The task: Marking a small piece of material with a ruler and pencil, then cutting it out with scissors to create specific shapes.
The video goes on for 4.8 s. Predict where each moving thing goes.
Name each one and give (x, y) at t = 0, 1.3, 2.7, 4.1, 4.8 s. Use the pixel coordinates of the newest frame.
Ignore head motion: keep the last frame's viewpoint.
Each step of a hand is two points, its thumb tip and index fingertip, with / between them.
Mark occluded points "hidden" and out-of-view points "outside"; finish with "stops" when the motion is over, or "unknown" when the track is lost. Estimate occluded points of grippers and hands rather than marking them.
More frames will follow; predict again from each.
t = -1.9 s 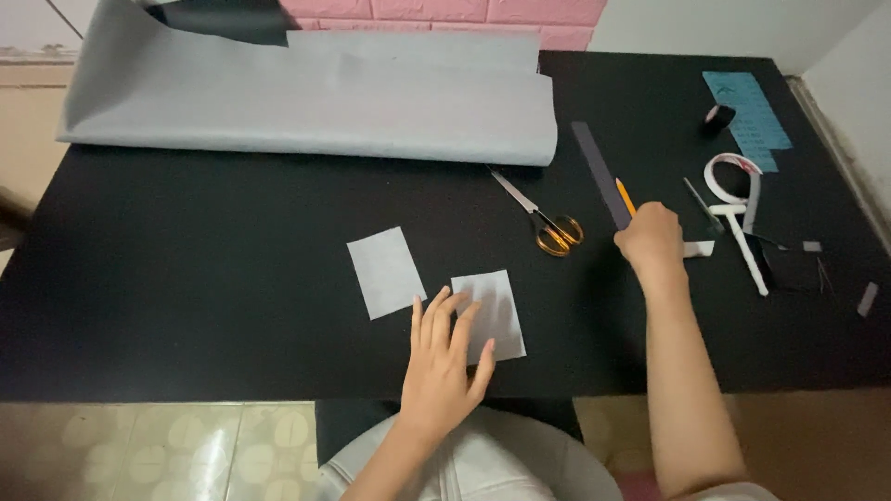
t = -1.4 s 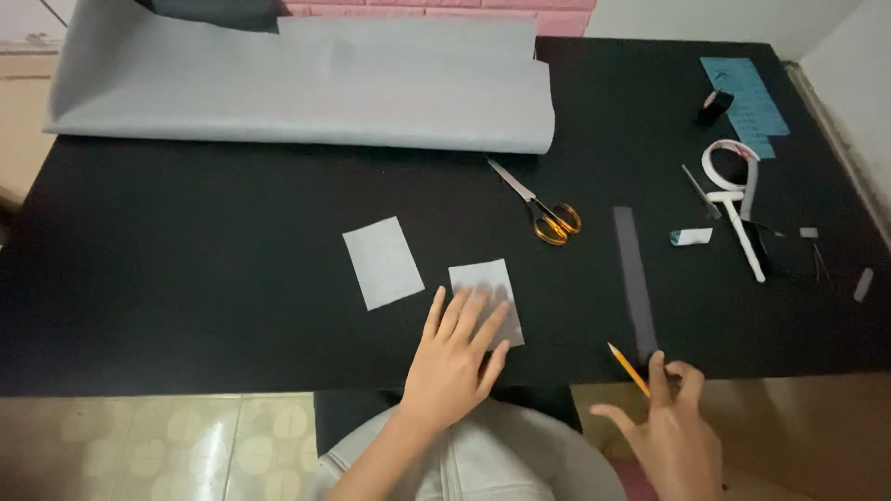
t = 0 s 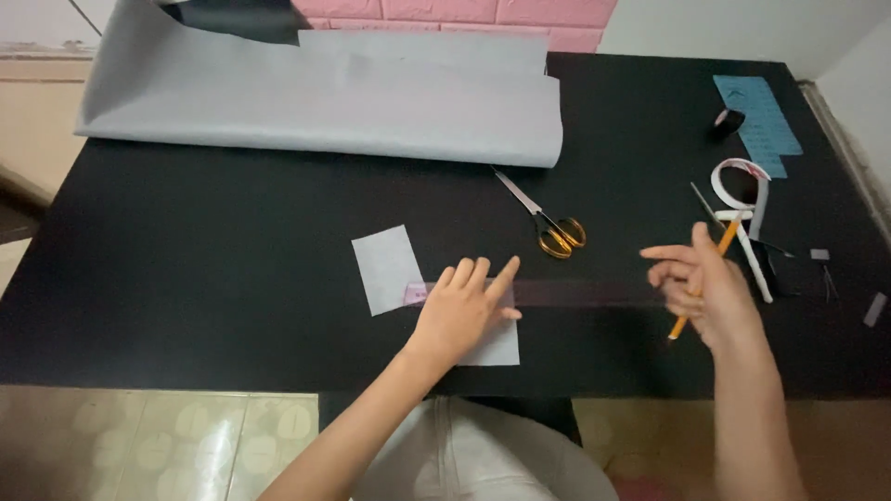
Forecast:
orange pencil: (706, 276) (608, 306) (577, 252) (538, 248) (572, 244)
left hand: (518, 314)/(516, 258) (517, 348)/(504, 295) (511, 352)/(498, 298) stops
right hand: (696, 226)/(643, 254) (578, 309)/(576, 281) (555, 221)/(534, 265) (484, 244)/(502, 271) (515, 243)/(530, 271)

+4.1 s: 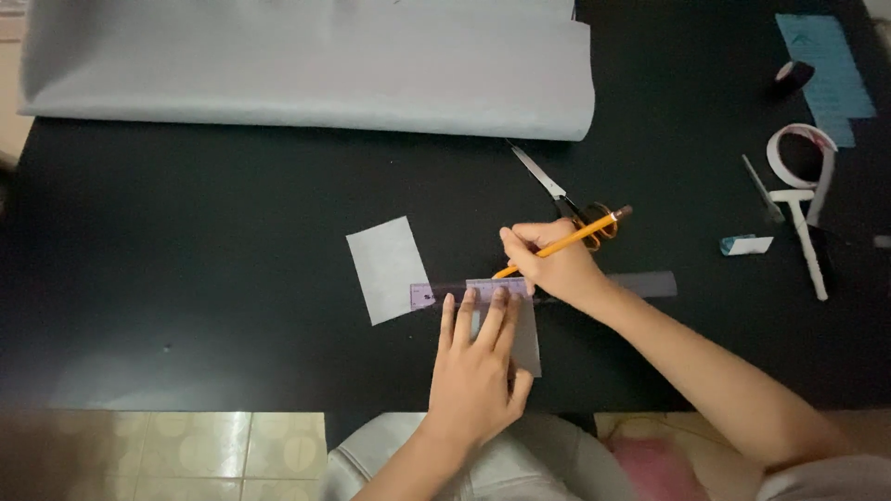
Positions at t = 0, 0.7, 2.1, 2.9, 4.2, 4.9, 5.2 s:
orange pencil: (562, 244) (602, 236) (591, 234) (620, 337) (540, 258) (608, 250) (621, 259)
right hand: (499, 238)/(520, 269) (534, 233)/(551, 266) (531, 227)/(546, 263) (574, 310)/(566, 281) (484, 250)/(496, 274) (546, 252)/(566, 272) (553, 255)/(557, 272)

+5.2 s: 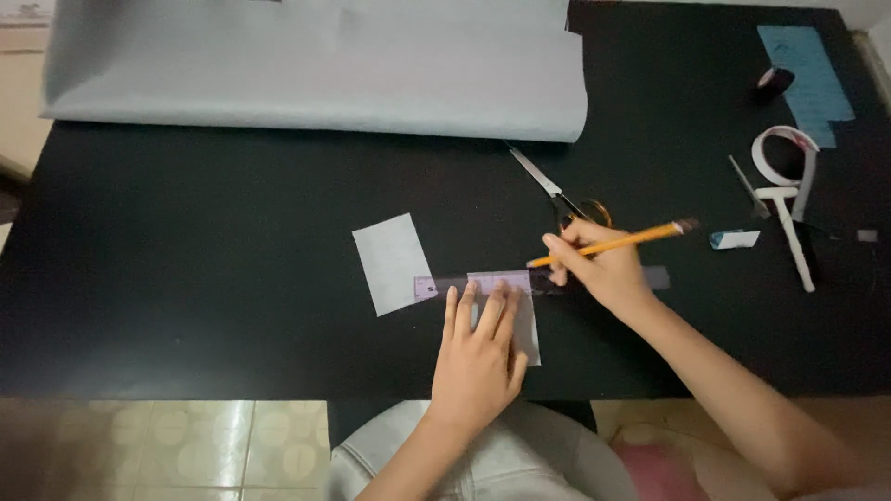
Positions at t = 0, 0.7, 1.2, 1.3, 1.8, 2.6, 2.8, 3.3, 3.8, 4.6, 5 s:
orange pencil: (613, 244) (732, 388) (754, 234) (702, 198) (657, 205) (638, 190) stops
translucent purple ruler: (542, 283) (665, 303) (683, 284) stops
scissors with amber handles: (558, 196) (558, 196) (558, 196) (558, 196) (558, 196) (558, 196) (556, 196) (592, 169) (532, 220) stops
small grey and black rectangle of material: (503, 317) (499, 315) (521, 316) (513, 296) (513, 240) (459, 195) (459, 217) (415, 149) (448, 162) stops
left hand: (524, 349)/(517, 290) (516, 332)/(458, 308) (500, 323)/(480, 285) (495, 299)/(469, 275) (492, 234)/(498, 223) (443, 194)/(431, 180) (450, 218)/(426, 201) (399, 153)/(397, 164) (433, 164)/(427, 166) stops
right hand: (549, 245)/(553, 261) (696, 358)/(688, 313) (689, 198)/(674, 253) (649, 218)/(660, 243) (645, 218)/(658, 237) (579, 208)/(582, 196) (573, 222)/(583, 209) (567, 205)/(572, 201) (513, 251)/(530, 260) stops

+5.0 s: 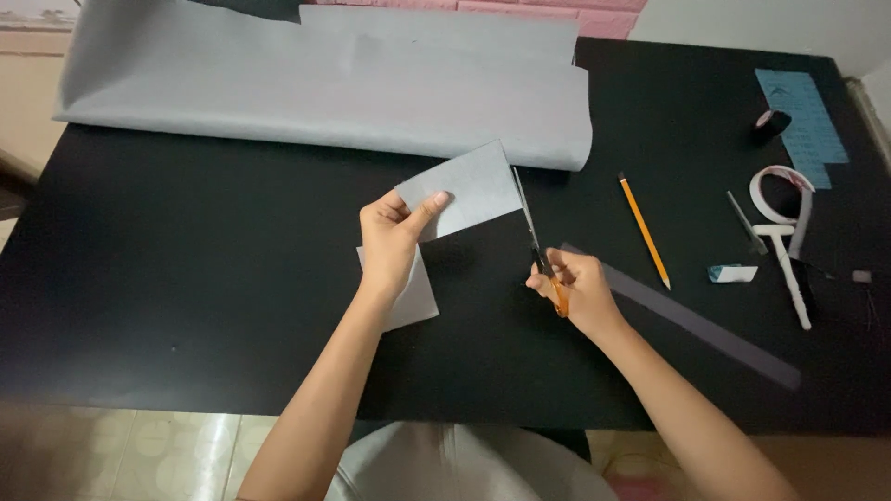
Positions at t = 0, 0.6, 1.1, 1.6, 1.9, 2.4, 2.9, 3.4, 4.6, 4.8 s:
left hand: (451, 191)/(443, 191) (454, 191)/(446, 196) (454, 187)/(446, 187) (452, 185)/(445, 191) (452, 183)/(443, 192) (448, 186)/(442, 193) (446, 188)/(440, 192) (443, 195)/(438, 198) (444, 191)/(439, 194) (466, 199)/(457, 204)

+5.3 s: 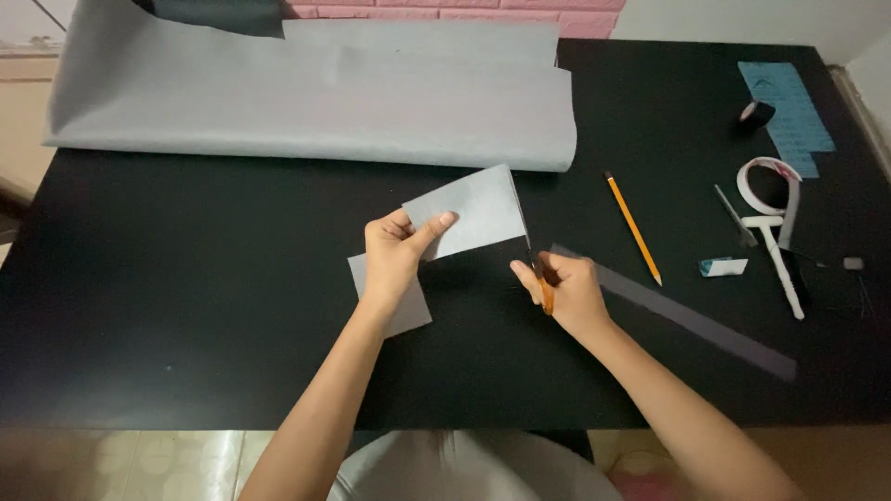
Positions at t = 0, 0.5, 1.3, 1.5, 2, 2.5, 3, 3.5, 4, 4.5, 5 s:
scissors with amber handles: (530, 248) (528, 247) (529, 248) (531, 247) (535, 248) (615, 196) (612, 211) (614, 223) stops
small grey and black rectangle of material: (466, 212) (464, 211) (464, 210) (464, 210) (472, 217) (447, 204) (387, 263) (460, 292) (462, 201) (451, 259) (464, 223)
small grey and black rectangle of material: (401, 302) (401, 302) (401, 302) (401, 302) (401, 302) (401, 302) (401, 302) (401, 302) (398, 297) (429, 297) (451, 172)
left hand: (454, 216)/(445, 221) (444, 218)/(435, 221) (446, 217)/(438, 221) (446, 218)/(439, 220) (451, 225)/(443, 225) (436, 194)/(428, 212) (358, 252)/(353, 262) (438, 285)/(434, 273) (383, 283)/(367, 265) (426, 241)/(441, 226) (458, 215)/(440, 180)
right hand: (513, 263)/(530, 291) (511, 263)/(530, 289) (510, 262)/(532, 290) (514, 265)/(534, 292) (516, 261)/(532, 290) (590, 213)/(599, 212) (622, 227)/(638, 225) (492, 305)/(486, 287) (494, 220)/(481, 208) (482, 276)/(451, 266) (493, 259)/(457, 227)

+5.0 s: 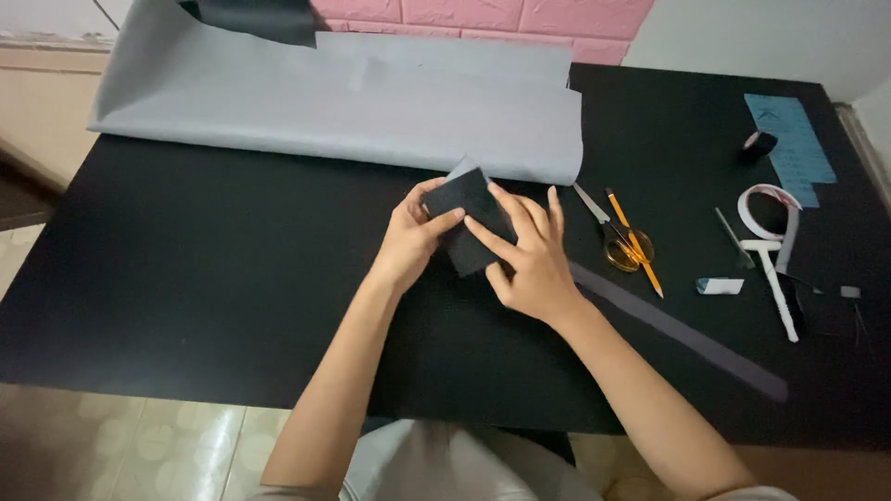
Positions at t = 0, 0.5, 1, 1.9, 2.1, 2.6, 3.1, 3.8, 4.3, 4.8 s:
small grey and black rectangle of material: (471, 220) (498, 224) (488, 208) (486, 207) (486, 206) (486, 206) (485, 207) (501, 238) (493, 248) hidden
small grey and black rectangle of material: (461, 168) (479, 188) (441, 184) hidden hidden hidden hidden (500, 217) (493, 211) (501, 214)
left hand: (465, 212)/(451, 180) (479, 222)/(467, 185) (474, 225)/(470, 212) (461, 208)/(467, 211) (456, 207)/(464, 213) (459, 207)/(466, 213) (460, 208)/(466, 218) (463, 219)/(486, 202) (446, 206)/(471, 191) (465, 210)/(460, 199)
right hand: (495, 256)/(464, 222) (521, 213)/(521, 206) (521, 214)/(516, 215) (520, 210)/(508, 217) (518, 226)/(492, 237) (523, 215)/(496, 232) (516, 225)/(493, 237) (542, 216)/(526, 221) (530, 219)/(516, 231) (524, 218)/(526, 207)

